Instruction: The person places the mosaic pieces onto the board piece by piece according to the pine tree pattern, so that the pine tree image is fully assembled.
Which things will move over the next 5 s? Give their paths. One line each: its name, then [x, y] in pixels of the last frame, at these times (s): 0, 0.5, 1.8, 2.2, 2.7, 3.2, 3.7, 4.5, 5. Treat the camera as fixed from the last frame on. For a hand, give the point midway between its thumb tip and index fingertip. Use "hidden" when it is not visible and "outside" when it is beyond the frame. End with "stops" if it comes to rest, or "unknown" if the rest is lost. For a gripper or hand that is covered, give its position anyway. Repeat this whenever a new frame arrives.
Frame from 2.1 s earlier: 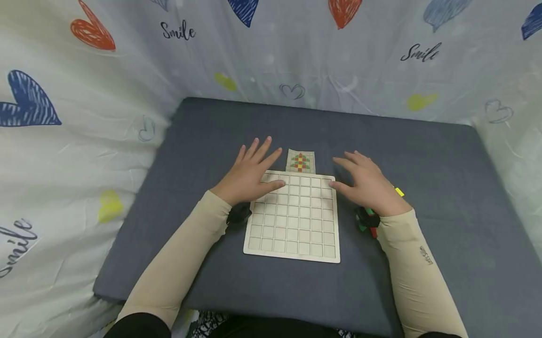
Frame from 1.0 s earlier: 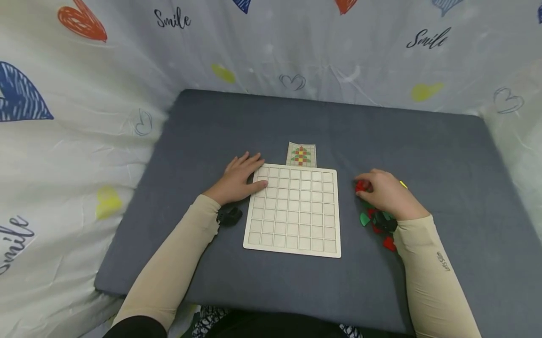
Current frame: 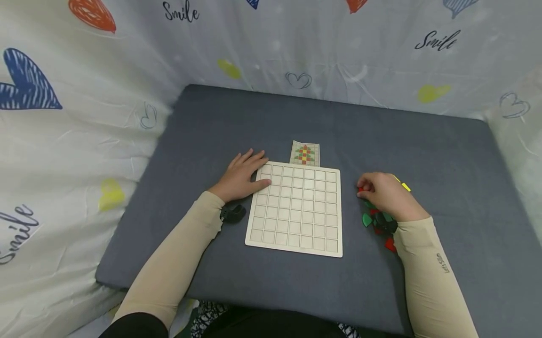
red triangle tile: [360, 190] [346, 177] [299, 171] stops
right hand: [356, 191] [343, 179] [297, 167] [294, 170] [295, 171] [293, 174] [296, 176] [319, 178] [334, 179]

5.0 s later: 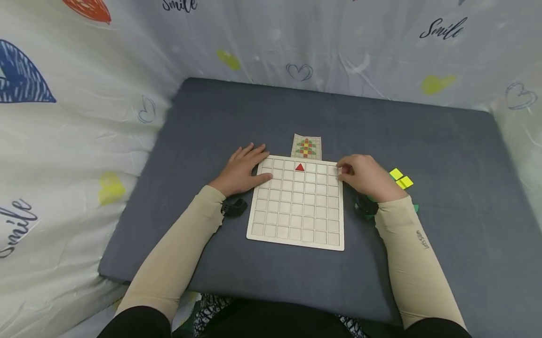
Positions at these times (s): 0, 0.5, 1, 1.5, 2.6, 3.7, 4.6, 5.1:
red square tile: [367, 178] [367, 178] [367, 178] [366, 178] [353, 170] [309, 172] [299, 176] [299, 176]
right hand: [336, 173] [349, 170] [365, 171] [366, 180] [354, 168] [309, 170] [300, 174] [299, 174]

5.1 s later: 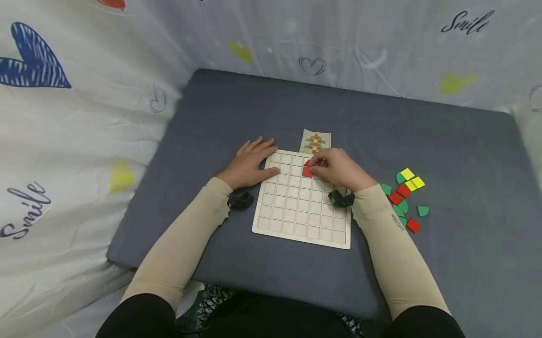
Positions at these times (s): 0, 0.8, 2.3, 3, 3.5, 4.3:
right hand: [307, 170] [307, 171] [337, 172] [368, 174] [379, 182] [379, 186]

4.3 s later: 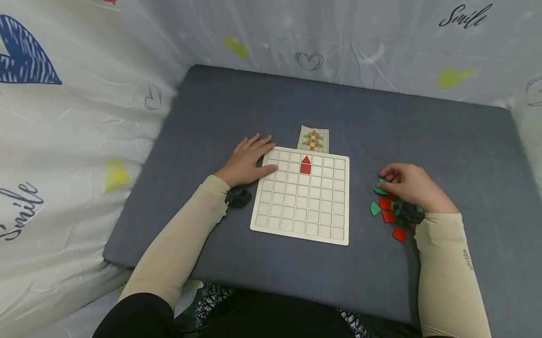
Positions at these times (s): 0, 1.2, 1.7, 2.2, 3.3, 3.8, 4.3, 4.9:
green quarter-circle tile: [383, 182] [387, 179] [376, 174] [356, 169] [323, 168] [317, 170] stops
right hand: [377, 182] [385, 176] [373, 171] [354, 164] [321, 165] [316, 166] stops

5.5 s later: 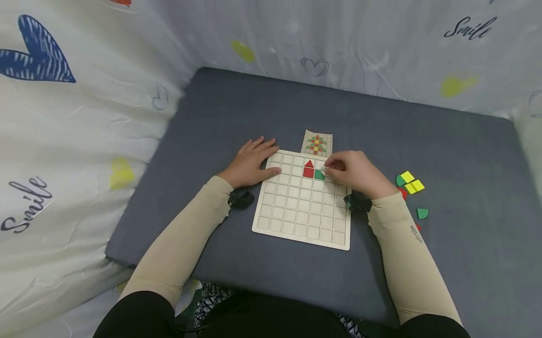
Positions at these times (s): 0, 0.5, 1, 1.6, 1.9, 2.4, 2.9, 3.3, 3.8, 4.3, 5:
green quarter-circle tile: [382, 199] [382, 199] [382, 199] [381, 197] [378, 195] [367, 190] [355, 185] [337, 176] [316, 170] [299, 169] [297, 172]
right hand: [323, 171] [346, 171] [365, 184] [376, 199] [374, 198] [366, 191] [356, 182] [341, 174] [319, 169] [299, 167] [296, 170]

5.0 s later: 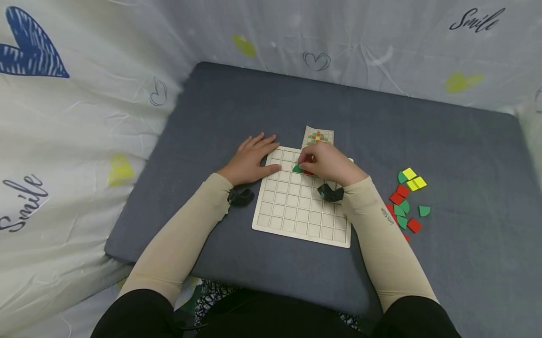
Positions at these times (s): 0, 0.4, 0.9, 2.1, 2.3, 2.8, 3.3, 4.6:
right hand: [297, 167] [297, 165] [295, 168] [317, 162] [325, 163] [347, 163] [368, 166] [419, 181]

